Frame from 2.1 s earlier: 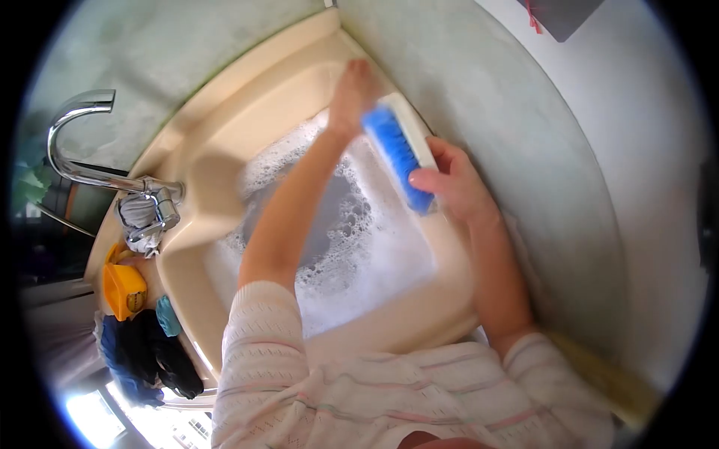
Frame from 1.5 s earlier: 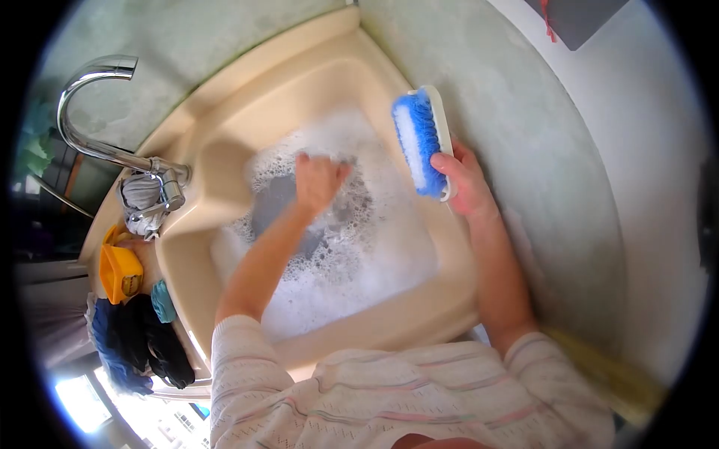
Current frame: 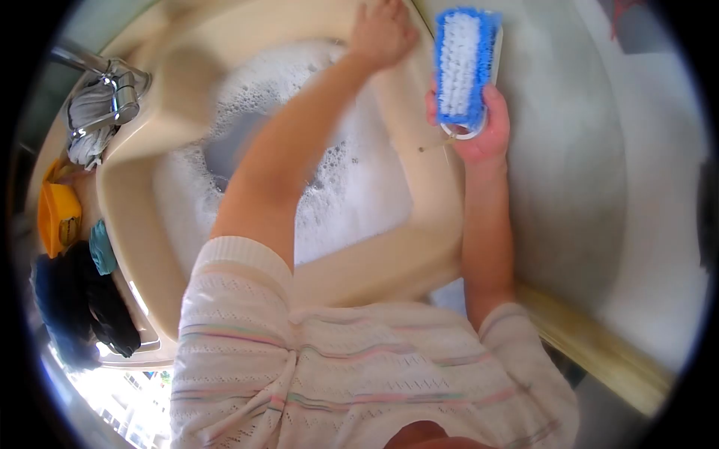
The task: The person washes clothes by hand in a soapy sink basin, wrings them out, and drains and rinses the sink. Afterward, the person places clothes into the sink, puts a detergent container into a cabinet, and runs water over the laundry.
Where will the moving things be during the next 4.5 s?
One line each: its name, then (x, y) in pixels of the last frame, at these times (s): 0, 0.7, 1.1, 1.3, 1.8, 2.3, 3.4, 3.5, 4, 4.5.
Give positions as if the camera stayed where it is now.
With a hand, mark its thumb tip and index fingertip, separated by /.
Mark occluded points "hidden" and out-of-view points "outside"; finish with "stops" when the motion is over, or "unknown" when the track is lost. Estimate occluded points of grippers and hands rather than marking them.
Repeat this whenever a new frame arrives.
blue and white scrub brush: (466, 70) outside outside stops
round metal drain plug: hidden hidden hidden hidden hidden (259, 158) (173, 27) (168, 29) (163, 38) (163, 38)
left hand: (403, 18)/outside (369, 209)/(383, 189) (270, 176)/(259, 178) (268, 169)/(258, 164) (273, 157)/(266, 145) (246, 151)/(264, 137) (180, 40)/(177, 23) (182, 43)/(176, 20) (276, 184)/(268, 168) (273, 164)/(269, 178)
right hand: (495, 87)/(446, 61) outside (335, 8)/outside (344, 82)/(339, 76) (345, 92)/(339, 87) (321, 115)/(315, 91) (316, 140)/(320, 135) (320, 144)/(321, 132) (278, 162)/(280, 160) (225, 181)/(255, 187)

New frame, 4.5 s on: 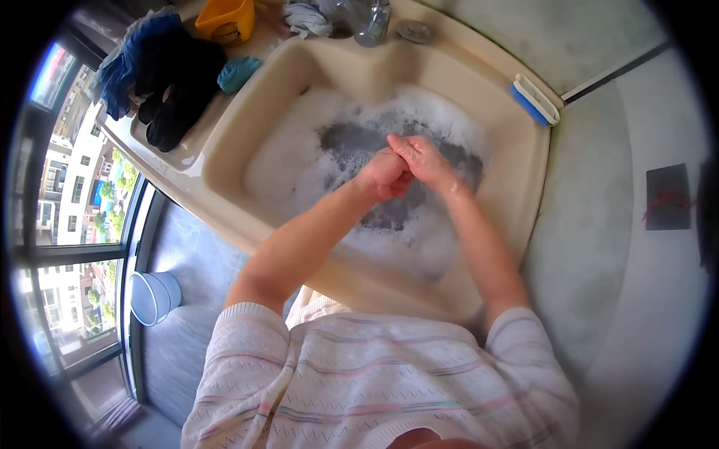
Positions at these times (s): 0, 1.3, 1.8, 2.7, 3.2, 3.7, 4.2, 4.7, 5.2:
left hand: (415, 161)/(407, 165) (380, 134)/(386, 134) (396, 151)/(391, 148) (384, 177)/(387, 164) (404, 167)/(405, 143) (426, 169)/(414, 170) (414, 153)/(407, 149) (371, 148)/(369, 151) (415, 149)/(410, 152)
right hand: (391, 137)/(392, 161) (389, 128)/(381, 132) (380, 172)/(377, 163) (364, 170)/(359, 173) (420, 157)/(423, 155) (395, 139)/(392, 149) (385, 171)/(383, 167) (421, 179)/(424, 174) (389, 165)/(391, 157)

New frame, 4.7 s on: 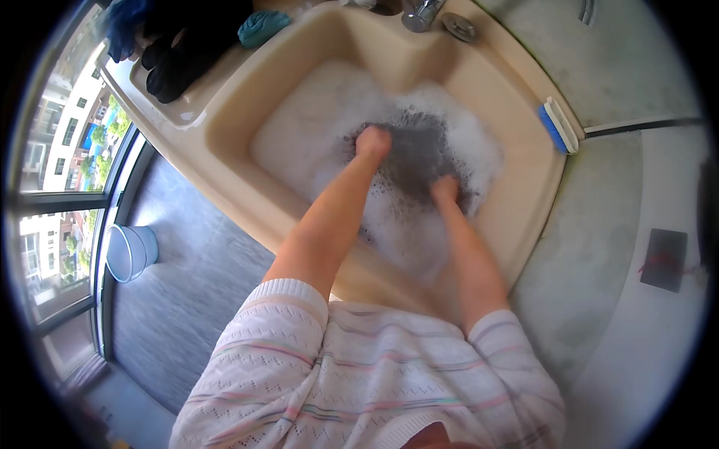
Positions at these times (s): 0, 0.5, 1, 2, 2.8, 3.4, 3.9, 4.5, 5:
left hand: (386, 133)/(382, 136) (434, 146)/(429, 148) (409, 137)/(409, 142) (422, 133)/(418, 136) (352, 108)/(364, 100) (343, 109)/(349, 101) (347, 114)/(352, 106) stops
right hand: (429, 174)/(432, 170) (403, 156)/(406, 149) (402, 182)/(397, 155) (416, 130)/(409, 133) (431, 230)/(438, 221) (426, 184)/(430, 180) (325, 204)/(328, 210) (381, 183)/(381, 177) (297, 206)/(286, 194)

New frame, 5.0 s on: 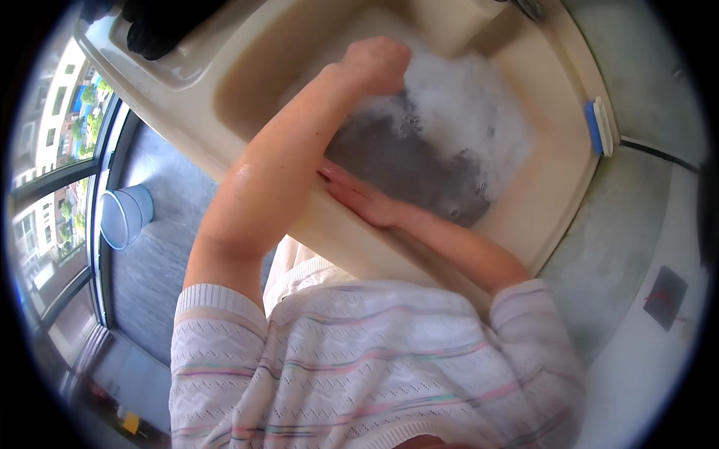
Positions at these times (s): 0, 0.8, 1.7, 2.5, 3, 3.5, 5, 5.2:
right hand: (331, 188)/(312, 168) (375, 186)/(371, 174) (475, 102)/(474, 101) (443, 141)/(439, 134) (485, 141)/(484, 137) (499, 174)/(504, 162) (490, 154)/(494, 151) (450, 193)/(451, 187)

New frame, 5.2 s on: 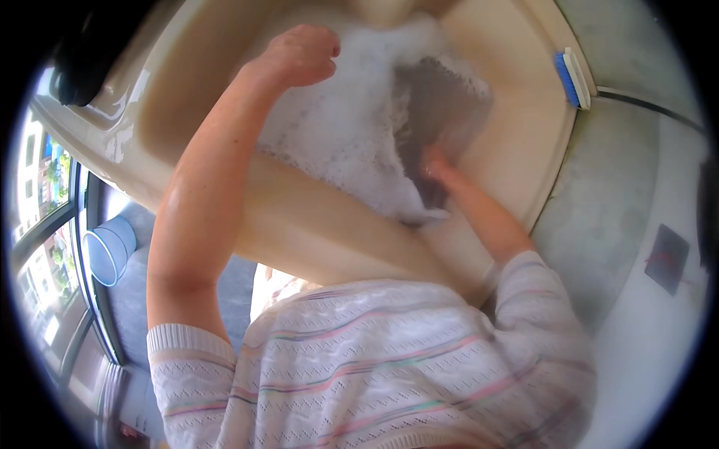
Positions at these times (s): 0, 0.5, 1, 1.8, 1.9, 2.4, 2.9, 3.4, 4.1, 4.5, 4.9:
round metal drain strainer basket: hidden hidden hidden hidden hidden hidden hidden (377, 79) (349, 95) (386, 105) (397, 110)
left hand: (324, 65)/(329, 52) (324, 69)/(327, 56) (325, 71)/(328, 60) (326, 72)/(329, 62) (326, 75)/(329, 64) (325, 71)/(327, 60) (324, 73)/(327, 61) (352, 85)/(356, 58) (348, 90)/(350, 90) (363, 98)/(369, 93) (360, 106)/(361, 98)
right hand: (421, 168)/(422, 162) (453, 109)/(454, 108) (445, 1)/outside (357, 143)/(360, 137) (343, 138)/(343, 131) (365, 130)/(364, 125) (362, 108)/(362, 108) (390, 64)/(380, 68) (378, 82)/(373, 80) (398, 101)/(396, 96) (396, 104)/(392, 110)

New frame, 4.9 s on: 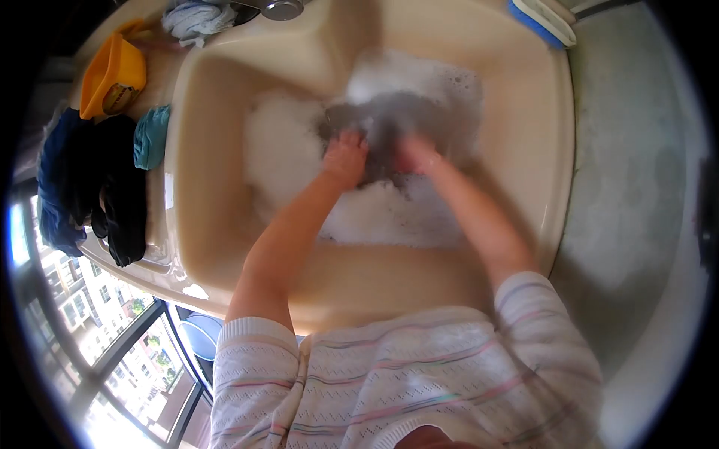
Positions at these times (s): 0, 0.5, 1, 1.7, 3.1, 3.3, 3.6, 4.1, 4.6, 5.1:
round metal drain strainer basket: (398, 144) (413, 140) (357, 145) (365, 145) hidden hidden hidden hidden hidden hidden
left hand: (360, 160)/(359, 151) (338, 186)/(337, 161) (331, 187)/(333, 160) (321, 191)/(323, 165) (305, 185)/(310, 161) (300, 184)/(305, 161) (297, 188)/(302, 166) (301, 184)/(306, 160) (307, 179)/(309, 155) (302, 175)/(306, 152)
right hand: (393, 140)/(392, 148) (420, 142)/(423, 142) (375, 139)/(379, 132) (380, 132)/(379, 133) (441, 161)/(446, 153) (472, 122)/(474, 104) (465, 235)/(461, 209) (468, 173)/(469, 149) (452, 200)/(454, 180) (403, 130)/(404, 128)

